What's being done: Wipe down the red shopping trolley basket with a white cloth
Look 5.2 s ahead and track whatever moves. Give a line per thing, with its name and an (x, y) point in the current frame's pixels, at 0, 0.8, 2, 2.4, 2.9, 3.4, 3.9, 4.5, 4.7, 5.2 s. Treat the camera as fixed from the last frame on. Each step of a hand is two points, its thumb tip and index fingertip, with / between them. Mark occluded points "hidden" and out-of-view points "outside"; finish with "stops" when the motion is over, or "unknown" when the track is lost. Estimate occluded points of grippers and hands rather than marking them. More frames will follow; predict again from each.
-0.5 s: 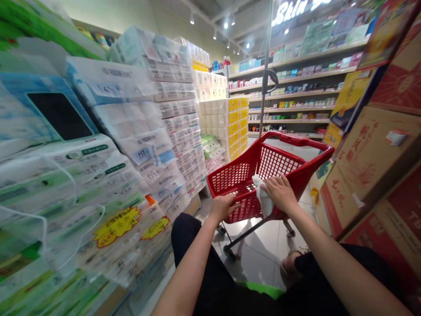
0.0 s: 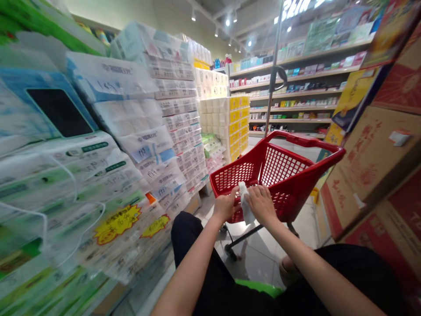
red shopping trolley: (270, 183) (274, 182) (277, 177) (277, 177) (277, 177) (275, 180) (271, 183) (268, 180) stops
white cloth: (246, 203) (262, 200) (261, 204) (258, 202) (248, 199) (248, 211) (262, 199) (241, 203) (230, 205) (249, 204)
left hand: (240, 204)/(237, 188) (249, 207)/(242, 186) (240, 202)/(241, 187) (241, 194)/(242, 188) (233, 173)/(233, 165) (252, 201)/(246, 201) (262, 194)/(257, 191) (240, 198)/(237, 198) (229, 201)/(226, 201) (250, 198)/(244, 197)
right hand: (248, 196)/(247, 191) (263, 196)/(260, 188) (280, 192)/(281, 187) (272, 193)/(278, 182) (277, 201)/(272, 214) (278, 186)/(281, 182) (270, 195)/(274, 190) (271, 195)/(276, 187) (271, 193)/(274, 185) (262, 196)/(260, 190)

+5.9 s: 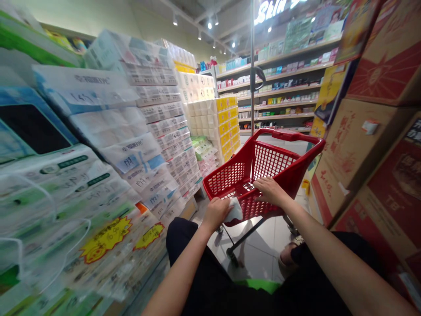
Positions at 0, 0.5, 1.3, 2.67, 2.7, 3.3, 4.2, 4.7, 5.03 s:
red shopping trolley: (257, 177) (255, 177) (250, 175) (253, 174) (253, 174) (249, 173) (245, 173) stops
white cloth: (234, 210) (233, 209) (226, 210) (225, 209) (224, 209) (243, 209) (243, 210) (229, 206) (249, 210)
left hand: (233, 207)/(229, 208) (232, 205)/(228, 207) (228, 209)/(226, 204) (228, 208)/(227, 204) (228, 207)/(226, 203) (243, 206)/(242, 203) (246, 207)/(242, 204) (233, 203)/(228, 200) (254, 206)/(248, 203)
right hand: (256, 198)/(256, 190) (249, 203)/(243, 191) (246, 214)/(240, 198) (243, 211)/(239, 191) (243, 211)/(239, 191) (252, 211)/(255, 205) (249, 208)/(251, 205) (249, 209)/(253, 204) (252, 205)/(250, 204)

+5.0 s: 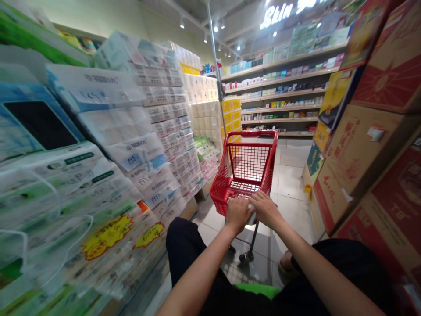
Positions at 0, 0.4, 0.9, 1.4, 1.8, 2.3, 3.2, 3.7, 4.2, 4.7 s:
white cloth: (251, 213) (237, 208) (253, 207) (250, 209) (242, 209) (255, 207) (244, 207) (237, 209) (242, 207) (254, 213)
left hand: (256, 209)/(249, 205) (245, 209)/(239, 205) (256, 200)/(247, 198) (251, 205)/(247, 203) (245, 205)/(240, 202) (257, 202)/(249, 201) (245, 204)/(241, 201) (237, 207)/(238, 202) (242, 202)/(240, 199) (248, 210)/(256, 205)
right hand: (254, 208)/(251, 207) (253, 205)/(249, 191) (256, 199)/(254, 185) (256, 202)/(254, 185) (257, 202)/(254, 185) (258, 199)/(255, 185) (255, 213)/(257, 203) (253, 210)/(258, 206) (260, 204)/(259, 200) (270, 210)/(268, 205)

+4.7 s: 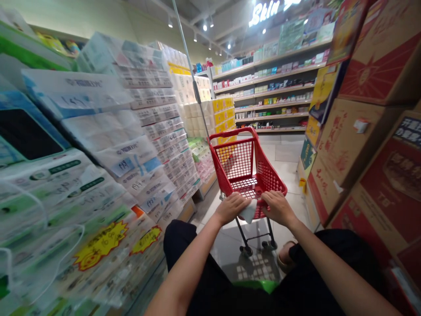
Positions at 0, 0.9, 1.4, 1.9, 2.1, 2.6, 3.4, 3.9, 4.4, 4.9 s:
white cloth: (249, 211) (258, 204) (235, 201) (247, 203) (253, 205) (248, 210) (251, 208) (261, 208) (243, 211) (255, 212)
left hand: (243, 208)/(250, 202) (260, 201)/(255, 200) (234, 199)/(240, 193) (253, 204)/(249, 201) (258, 201)/(252, 201) (248, 210)/(253, 201) (254, 210)/(252, 200) (263, 204)/(260, 200) (244, 212)/(243, 205) (257, 211)/(252, 206)

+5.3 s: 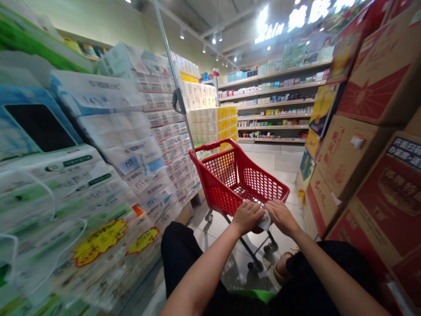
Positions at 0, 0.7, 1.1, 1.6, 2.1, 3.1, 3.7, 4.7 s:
white cloth: (264, 220) (243, 206) (252, 203) (247, 199) (274, 203) (275, 205) (248, 203) (255, 204)
left hand: (266, 220)/(263, 213) (243, 202)/(241, 198) (251, 202)/(252, 196) (242, 193)/(236, 193) (241, 194)/(235, 194) (238, 193)/(232, 193) (237, 195)/(231, 194) (234, 195)/(229, 194)
right hand: (267, 208)/(265, 213) (262, 202)/(260, 203) (249, 199)/(249, 190) (248, 196)/(249, 194) (272, 200)/(275, 201) (278, 206)/(276, 199) (251, 201)/(249, 197) (256, 202)/(260, 204)

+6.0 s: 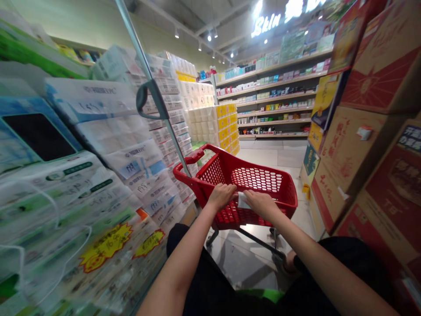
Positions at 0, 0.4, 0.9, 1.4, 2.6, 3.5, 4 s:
white cloth: (243, 200) (253, 201) (245, 197) (207, 186) (236, 199) (250, 205) (245, 203)
left hand: (239, 195)/(234, 192) (244, 190)/(244, 185) (254, 200)/(256, 197) (215, 189)/(217, 185) (249, 200)/(245, 197) (246, 210)/(247, 207) (245, 204)/(243, 199)
right hand: (245, 200)/(246, 195) (259, 207)/(263, 203) (257, 206)/(264, 201) (255, 207)/(263, 202) (253, 209)/(259, 203) stops

